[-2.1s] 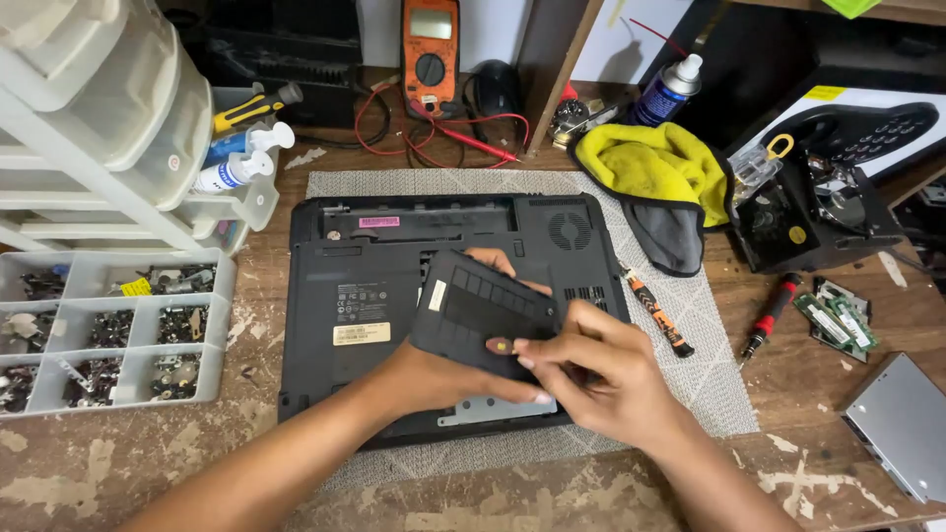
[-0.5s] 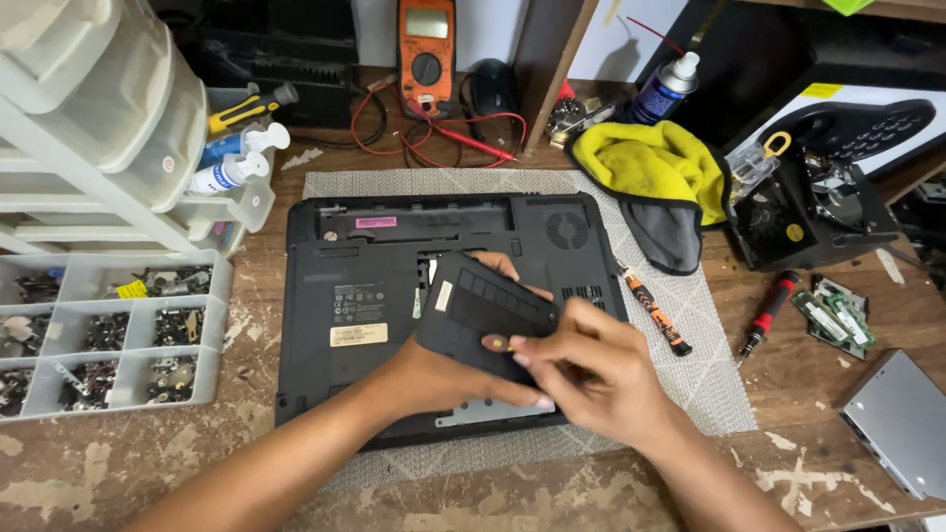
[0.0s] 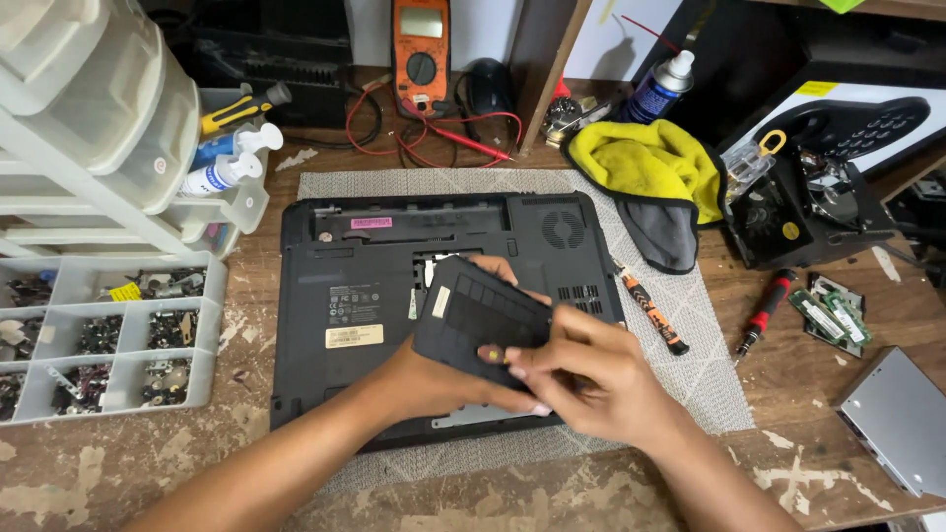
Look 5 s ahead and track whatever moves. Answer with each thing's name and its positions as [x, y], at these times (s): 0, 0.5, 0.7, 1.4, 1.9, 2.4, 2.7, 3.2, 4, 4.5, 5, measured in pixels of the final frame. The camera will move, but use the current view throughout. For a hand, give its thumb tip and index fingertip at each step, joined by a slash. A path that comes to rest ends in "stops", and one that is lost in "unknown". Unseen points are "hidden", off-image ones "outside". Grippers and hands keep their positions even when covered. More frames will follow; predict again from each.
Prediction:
small yellow-handled brush: [511, 356] [511, 344] [506, 348] [508, 343] [506, 344] [499, 341] [494, 348] [504, 347] [492, 346] [487, 358] [488, 366]
right hand: [516, 372]/[522, 371] [522, 356]/[512, 340] [516, 361]/[508, 347] [513, 356]/[509, 343] [518, 356]/[509, 346] [504, 354]/[501, 342] [502, 361]/[495, 349] [509, 352]/[506, 344] [492, 372]/[498, 356] [498, 364]/[488, 361] [501, 374]/[492, 371]

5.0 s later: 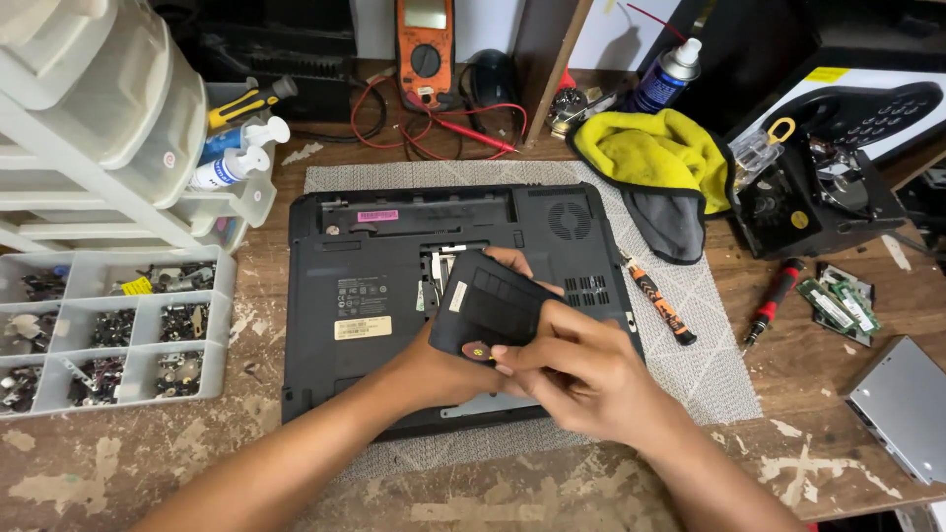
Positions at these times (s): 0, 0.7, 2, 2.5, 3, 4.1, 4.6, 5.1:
black laptop access cover: [494, 309] [488, 315] [451, 310] [454, 309] [480, 303] [467, 302] [478, 301] [486, 303]
small yellow-handled brush: [497, 356] [516, 367] [555, 353] [552, 351] [558, 318] [572, 296] [576, 287] [581, 293]
left hand: [534, 388]/[527, 287] [542, 382]/[518, 272] [434, 365]/[505, 381] [452, 325]/[517, 348] [544, 367]/[511, 262] [529, 364]/[512, 294] [544, 376]/[527, 288] [548, 381]/[526, 266]
right hand: [509, 363]/[501, 360] [530, 371]/[515, 364] [563, 365]/[564, 370] [563, 348]/[561, 353] [563, 330]/[555, 323] [573, 315]/[570, 309] [580, 302]/[582, 293] [586, 309]/[580, 302]

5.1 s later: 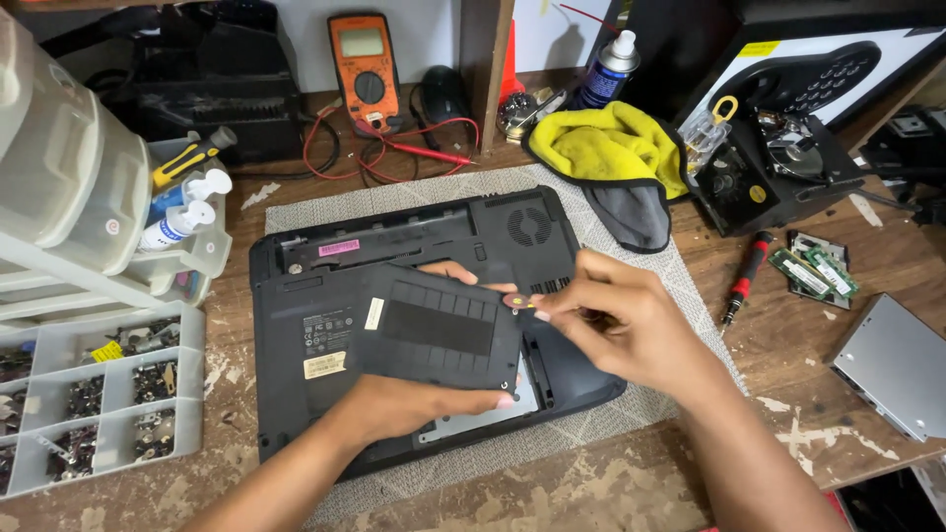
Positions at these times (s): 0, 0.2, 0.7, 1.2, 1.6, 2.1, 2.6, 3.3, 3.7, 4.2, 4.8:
black laptop access cover: [438, 328] [446, 332] [472, 358] [481, 372] [484, 342] [493, 359] [487, 370] [490, 383] [493, 380] [480, 355] [473, 351]
small yellow-handled brush: [537, 303] [525, 307] [510, 316] [515, 307] [542, 281] [535, 297] [530, 311] [517, 311] [522, 297] [542, 290] [539, 306]
left hand: [508, 398]/[474, 285] [509, 406]/[492, 290] [508, 452]/[491, 401] [487, 470]/[512, 414] [460, 413]/[530, 390] [489, 377]/[495, 379] [488, 384]/[504, 389] [491, 397]/[481, 404] [492, 399]/[482, 405] [475, 363]/[493, 346] [475, 351]/[510, 346]
right hand: [544, 318]/[536, 312] [526, 322]/[524, 318] [514, 327]/[516, 323] [520, 322]/[522, 314] [548, 298]/[545, 288] [546, 312]/[535, 300] [540, 328]/[534, 323] [522, 326]/[521, 317] [526, 316]/[527, 310] [542, 309]/[546, 309] [540, 323]/[541, 325]

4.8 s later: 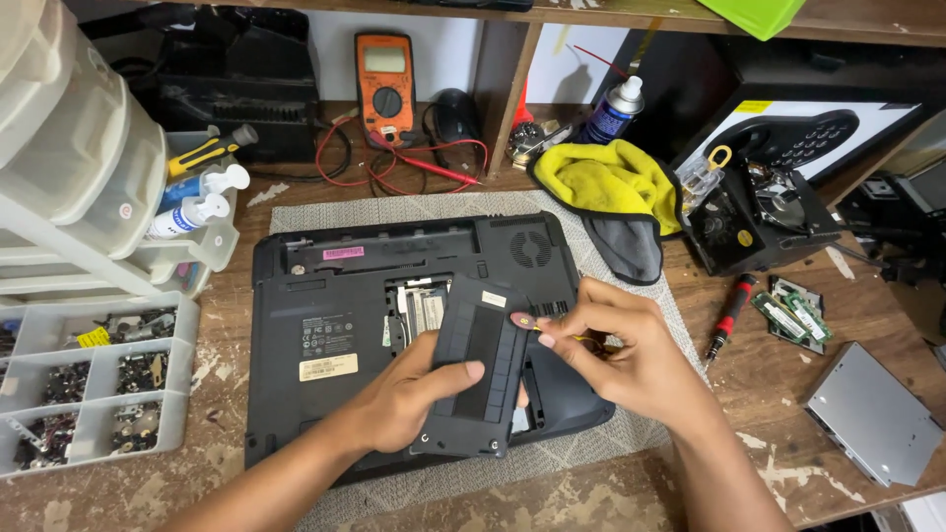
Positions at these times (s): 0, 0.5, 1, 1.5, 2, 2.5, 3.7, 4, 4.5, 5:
black laptop access cover: [476, 365] [466, 347] [453, 328] [444, 313] [428, 302] [435, 308] [446, 308] [449, 330] [445, 344] [444, 344]
small yellow-handled brush: [544, 327] [523, 344] [514, 363] [493, 380] [508, 359] [513, 344] [531, 326] [532, 324] [521, 323] [517, 329]
left hand: [480, 364]/[512, 363] [439, 322]/[418, 373] [423, 303]/[502, 322] [416, 303]/[496, 319] [397, 285]/[476, 300] [408, 293]/[491, 310] [477, 384]/[469, 265] [502, 394]/[493, 298] [498, 394]/[466, 292] [502, 392]/[469, 298]
right hand: [543, 343]/[545, 345] [526, 358]/[532, 366] [522, 381]/[522, 381] [504, 389]/[500, 390] [521, 374]/[514, 376] [518, 361]/[524, 361] [531, 343]/[529, 336] [534, 341]/[534, 334] [524, 340]/[522, 335] [520, 343]/[526, 345]

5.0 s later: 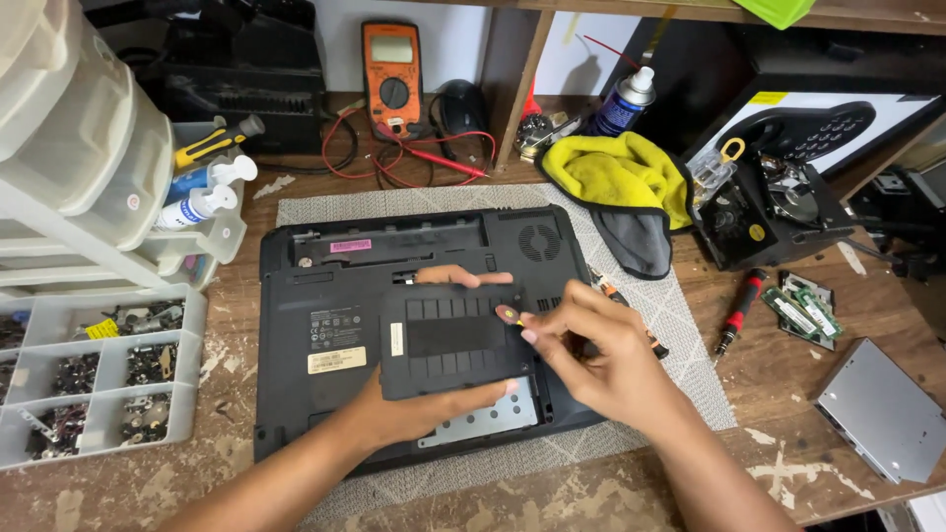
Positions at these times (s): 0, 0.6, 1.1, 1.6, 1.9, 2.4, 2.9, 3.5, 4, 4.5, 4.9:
black laptop access cover: [452, 337] [433, 329] [457, 335] [477, 308] [489, 303] [500, 318] [490, 328] [498, 365] [509, 363] [506, 345] [510, 362]
small yellow-handled brush: [525, 322] [540, 381] [522, 319] [531, 316] [535, 310] [552, 295] [563, 303] [570, 314] [563, 321] [595, 319] [551, 332]
left hand: [510, 385]/[477, 291] [506, 361]/[433, 278] [513, 397]/[479, 272] [486, 375]/[521, 329] [465, 350]/[533, 361] [469, 355]/[528, 384] [441, 313]/[519, 376] [459, 320]/[483, 438] [467, 334]/[476, 325] [442, 309]/[466, 343] [462, 321]/[493, 388]
right hand: [528, 337]/[534, 339] [512, 350]/[521, 370] [521, 328]/[533, 345] [531, 329]/[538, 335] [534, 321]/[541, 333] [551, 305]/[558, 320] [562, 320]/[565, 313] [569, 325]/[576, 323] [574, 337]/[568, 337] [595, 335]/[593, 335] [549, 346]/[551, 344]

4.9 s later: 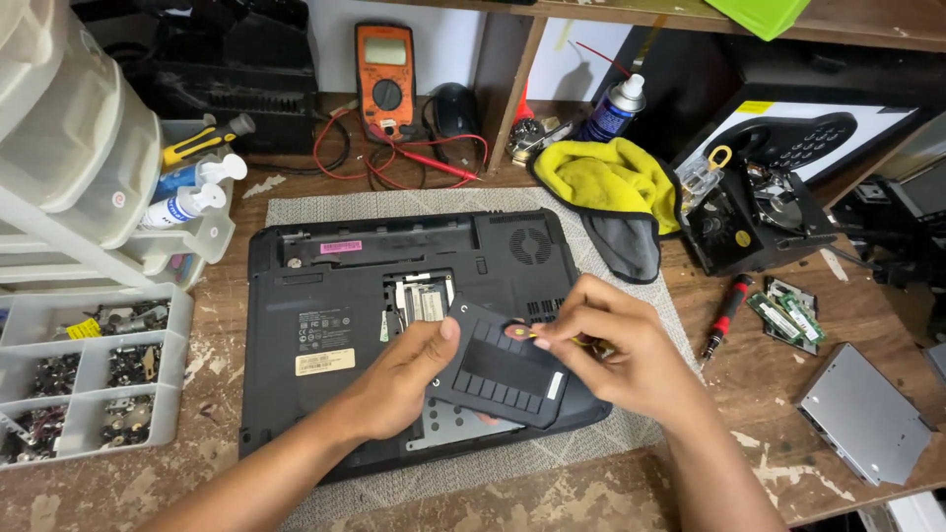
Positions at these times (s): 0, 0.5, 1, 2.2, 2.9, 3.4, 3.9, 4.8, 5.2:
black laptop access cover: [501, 365] [517, 407] [517, 406] [503, 355] [488, 326] [479, 309] [490, 331] stops
small yellow-handled brush: [542, 335] [515, 348] [509, 338] [536, 320] [568, 305] [583, 295] [572, 313] [561, 321] [543, 315]
left hand: [454, 323]/[484, 392] [506, 388]/[483, 404] [507, 392]/[476, 404] [485, 342]/[501, 352] [462, 316]/[486, 327] [462, 318]/[469, 255] [471, 333]/[494, 278] [468, 316]/[491, 300] [472, 325]/[494, 302]
right hand: [540, 349]/[542, 348] [520, 358]/[525, 355] [512, 347]/[520, 347] [535, 334]/[539, 330] [558, 316]/[571, 314] [570, 298]/[567, 291] [566, 322]/[560, 320] [551, 322]/[551, 330] [539, 316]/[532, 328]

